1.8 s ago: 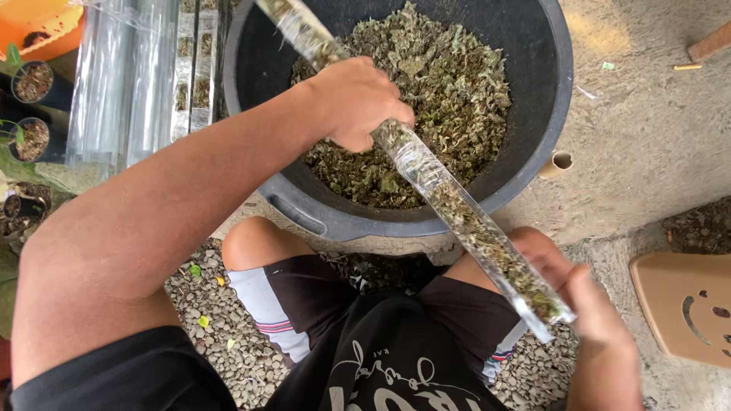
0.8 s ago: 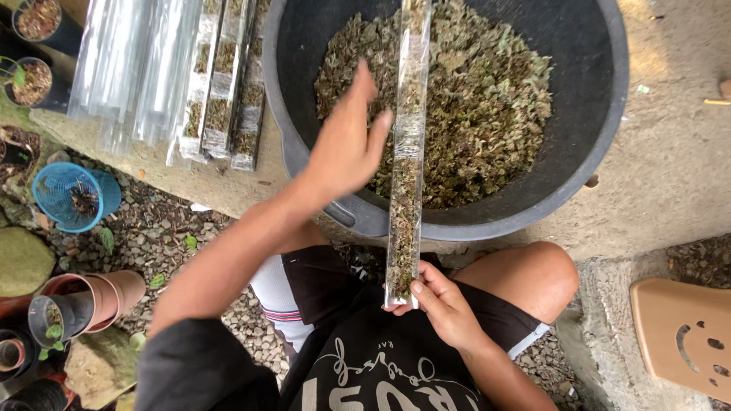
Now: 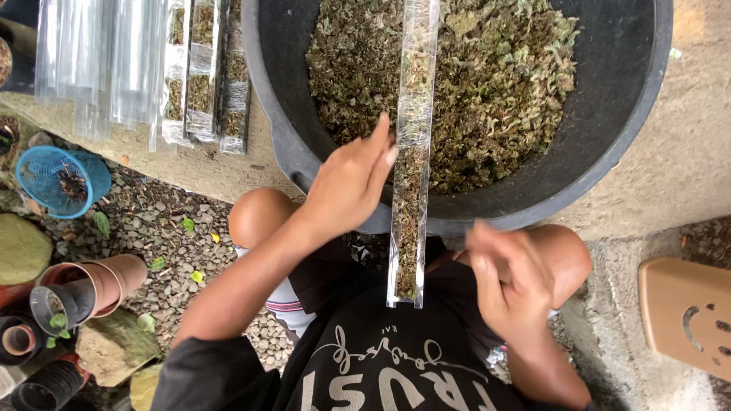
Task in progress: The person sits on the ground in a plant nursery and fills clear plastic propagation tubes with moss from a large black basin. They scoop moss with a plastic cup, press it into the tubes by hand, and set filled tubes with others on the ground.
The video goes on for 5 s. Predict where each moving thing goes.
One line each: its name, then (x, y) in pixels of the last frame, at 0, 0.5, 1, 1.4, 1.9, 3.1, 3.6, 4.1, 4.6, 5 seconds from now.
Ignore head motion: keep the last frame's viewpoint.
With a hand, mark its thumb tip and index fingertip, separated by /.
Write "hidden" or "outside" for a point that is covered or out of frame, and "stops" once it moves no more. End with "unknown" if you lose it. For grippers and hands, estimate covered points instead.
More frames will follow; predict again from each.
clear plastic tube filled with moss: (415, 119) (415, 123) (421, 117) (417, 113) (429, 99) stops
roll of clear wrap on cardboard core: (619, 166) (619, 166) (619, 166) (619, 166) (644, 180) (483, 247) (465, 215) (455, 174) (466, 167) (460, 168)
left hand: (389, 160)/(380, 121) (395, 182)/(379, 129) (405, 153)/(400, 106) (398, 148)/(390, 99) (372, 181)/(369, 148) (437, 232)/(454, 221) (431, 222)/(430, 213) (401, 160)/(402, 148) (401, 166)/(397, 132) (401, 168)/(402, 132)
right hand: (468, 248)/(473, 219) (631, 202)/(638, 194) (611, 195)/(615, 189) (596, 197)/(615, 185) (618, 190)/(635, 199) (517, 239)/(509, 208) (450, 244)/(462, 188) (464, 172)/(457, 135) (463, 167)/(481, 132) (464, 166)/(472, 133)

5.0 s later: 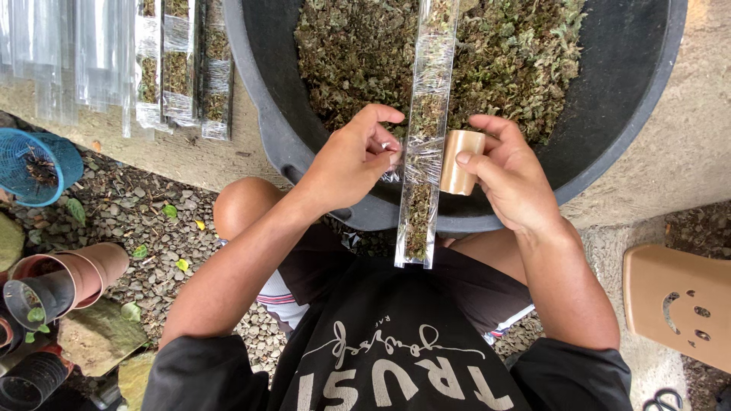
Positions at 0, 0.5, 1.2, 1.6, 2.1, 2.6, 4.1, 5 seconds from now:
roll of clear wrap on cardboard core: (461, 162) (459, 159) (459, 158) (460, 156) (461, 159) (451, 151) (413, 148) (448, 153)
left hand: (396, 157)/(398, 119) (397, 148)/(392, 120) (383, 150)/(374, 118) (403, 166)/(397, 136) (414, 169)/(413, 159) (412, 160)/(415, 157) (414, 164)/(391, 91) (419, 135)/(432, 119)
right hand: (462, 156)/(470, 120) (462, 151)/(463, 120) (462, 150)/(462, 122) (463, 150)/(462, 121) (466, 150)/(468, 121) (457, 143)/(447, 124) (445, 153)/(451, 149) (454, 158)/(459, 110)

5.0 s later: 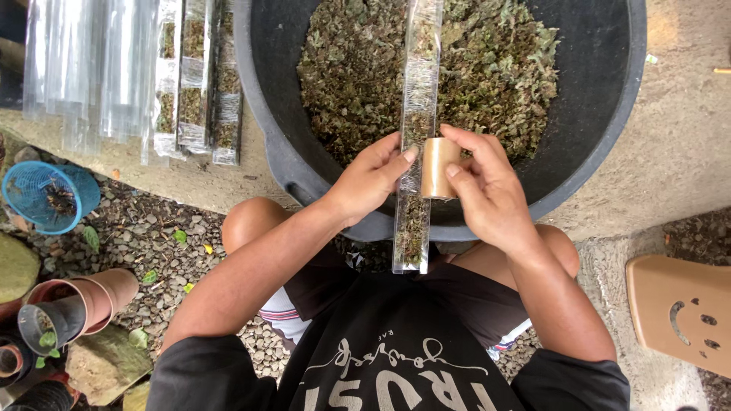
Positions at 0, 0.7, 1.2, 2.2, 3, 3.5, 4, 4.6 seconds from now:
roll of clear wrap on cardboard core: (440, 168) (451, 174) (450, 174) (452, 176) (464, 181) (466, 165) (669, 164) (596, 178)
left hand: (413, 153)/(425, 139) (413, 155)/(424, 150) (433, 215)/(410, 143) (436, 219)/(440, 170) (442, 180)/(440, 174) (443, 179)/(439, 172) (438, 180)/(430, 166) (435, 179)/(422, 157)
right hand: (445, 172)/(447, 129) (444, 175)/(449, 149) (442, 176)/(444, 149) (446, 178)/(449, 147) (449, 166)/(446, 160) (453, 151)/(454, 146) (671, 160)/(697, 140) (623, 187)/(703, 179)

